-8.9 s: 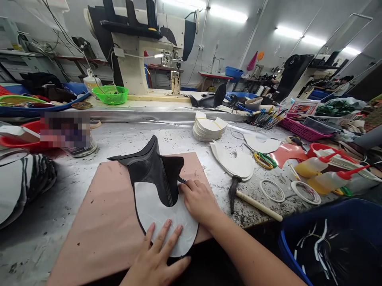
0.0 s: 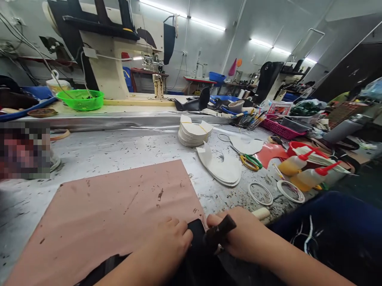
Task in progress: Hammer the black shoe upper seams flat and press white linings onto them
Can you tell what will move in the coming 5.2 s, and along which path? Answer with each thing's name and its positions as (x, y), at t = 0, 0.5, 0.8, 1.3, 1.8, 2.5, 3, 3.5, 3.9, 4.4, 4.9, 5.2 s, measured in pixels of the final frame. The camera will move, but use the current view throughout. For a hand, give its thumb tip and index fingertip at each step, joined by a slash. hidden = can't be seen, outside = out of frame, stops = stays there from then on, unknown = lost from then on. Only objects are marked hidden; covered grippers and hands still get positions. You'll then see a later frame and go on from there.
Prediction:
black shoe upper: (191, 262) (193, 254) (195, 254) (194, 255) (199, 256) (194, 255) (190, 262) (185, 268) (176, 274) (168, 283) (165, 285) (165, 283)
wooden-handled hammer: (230, 226) (245, 203) (239, 199) (232, 211) (233, 192) (231, 199) (225, 201) (213, 210) (209, 214) (195, 220) (194, 224) (188, 227)
left hand: (184, 240)/(186, 246) (190, 224)/(195, 220) (190, 223)/(194, 221) (190, 222)/(198, 221) (189, 227)/(198, 226) (187, 222)/(191, 231) (178, 227)/(188, 234) (175, 230)/(185, 238) (170, 235)/(178, 242) (168, 236)/(173, 243) (162, 242)/(169, 253) (160, 252)/(169, 261)
right hand: (223, 231)/(216, 231) (229, 214)/(222, 214) (225, 211)/(217, 212) (226, 226)/(218, 226) (221, 203)/(215, 205) (217, 212)/(212, 211) (212, 217)/(208, 218) (205, 221)/(202, 223) (202, 221)/(198, 225) (197, 225)/(193, 228) (198, 225)/(192, 229) (194, 224)/(189, 229)

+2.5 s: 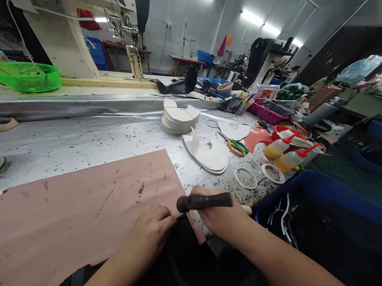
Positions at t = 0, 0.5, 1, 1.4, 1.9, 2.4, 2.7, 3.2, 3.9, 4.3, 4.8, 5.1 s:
black shoe upper: (176, 258) (172, 267) (165, 277) (155, 285) outside outside outside outside outside outside outside outside
wooden-handled hammer: (212, 203) (207, 205) (199, 216) (198, 218) (186, 224) (185, 226) (180, 229) (170, 236) (176, 225) (159, 240) (136, 252) (134, 264)
left hand: (169, 223)/(173, 231) (158, 230)/(171, 235) (154, 236)/(166, 241) (148, 243)/(158, 247) (147, 242)/(153, 248) (138, 253)/(147, 261) (136, 264)/(148, 271) (136, 261)/(138, 278) (131, 264)/(135, 278) outside outside outside
right hand: (201, 208)/(196, 208) (195, 214)/(191, 215) (189, 220)/(185, 222) (184, 220)/(181, 225) (180, 225)/(175, 229) (180, 225)/(174, 230) (176, 226)/(170, 231) (169, 228)/(165, 233) (165, 230)/(160, 235) (157, 246)/(148, 250) (131, 260)/(124, 264) (125, 266)/(122, 276)

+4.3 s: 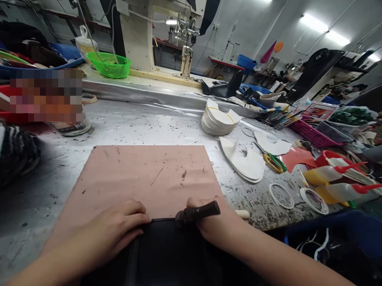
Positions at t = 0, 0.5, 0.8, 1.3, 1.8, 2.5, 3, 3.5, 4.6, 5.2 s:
black shoe upper: (167, 254) (147, 268) (146, 268) (144, 263) (142, 262) (136, 260) (133, 270) (129, 271) (144, 261) (135, 268)
wooden-handled hammer: (204, 212) (185, 214) (184, 222) (184, 220) (174, 217) (177, 217) (160, 229) (160, 222) (179, 216) (160, 230)
left hand: (138, 225)/(151, 226) (132, 227)/(142, 228) (130, 230)/(137, 231) (132, 222)/(135, 238) (133, 223)/(136, 231) (125, 229)/(137, 234) (123, 226)/(127, 231) (113, 236)/(126, 237) (123, 233)/(132, 241) (124, 233)/(132, 239)
right hand: (202, 216)/(195, 217) (180, 219)/(174, 220) (177, 221)/(174, 227) (179, 218)/(174, 226) (168, 217)/(162, 222) (166, 216)/(158, 222) (158, 224)/(151, 227) (155, 218)/(147, 226) (170, 219)/(161, 225) (158, 225)/(151, 229)

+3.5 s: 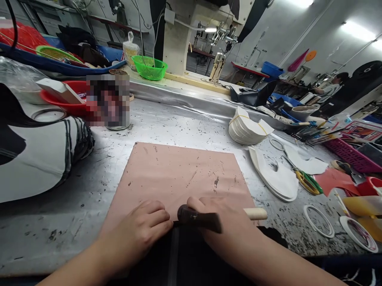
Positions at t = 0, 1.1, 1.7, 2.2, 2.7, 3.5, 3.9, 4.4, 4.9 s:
black shoe upper: (185, 260) (193, 253) (186, 258) (183, 261) (182, 263) (179, 264) (175, 263) (176, 265) (184, 264)
wooden-handled hammer: (207, 219) (224, 217) (206, 227) (205, 218) (197, 222) (185, 216) (190, 207) (180, 210) (198, 225)
left hand: (167, 224)/(174, 227) (171, 222)/(178, 231) (173, 223)/(179, 230) (163, 219)/(172, 228) (156, 225)/(167, 228) (145, 256)/(161, 243) (143, 254)/(158, 244) (146, 257)/(156, 254) (148, 247)/(155, 252)
right hand: (201, 214)/(194, 220) (214, 218)/(205, 222) (204, 222)/(197, 224) (203, 216)/(196, 223) (196, 216)/(188, 223) (183, 211)/(177, 216) (173, 212)/(168, 217) (171, 209)/(166, 214) (189, 218)/(186, 223)

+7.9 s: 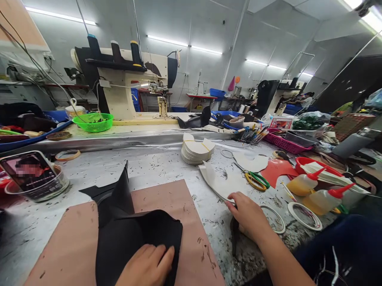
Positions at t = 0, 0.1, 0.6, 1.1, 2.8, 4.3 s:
wooden-handled hammer: (236, 232) (236, 228) (244, 229) (194, 217) (185, 200) (231, 218)
white U-shaped lining: (226, 186) (226, 186) (226, 186) (226, 186) (226, 186) (218, 181)
left hand: (155, 255)/(171, 242) (157, 248)/(173, 235) (164, 237)/(177, 234) (165, 239)/(177, 231) (164, 238)/(171, 241) unknown
right hand: (229, 201)/(228, 201) (238, 213)/(236, 211) (242, 226)/(238, 222) (191, 219)/(190, 223) (177, 206)/(174, 207) (222, 188)/(225, 189)

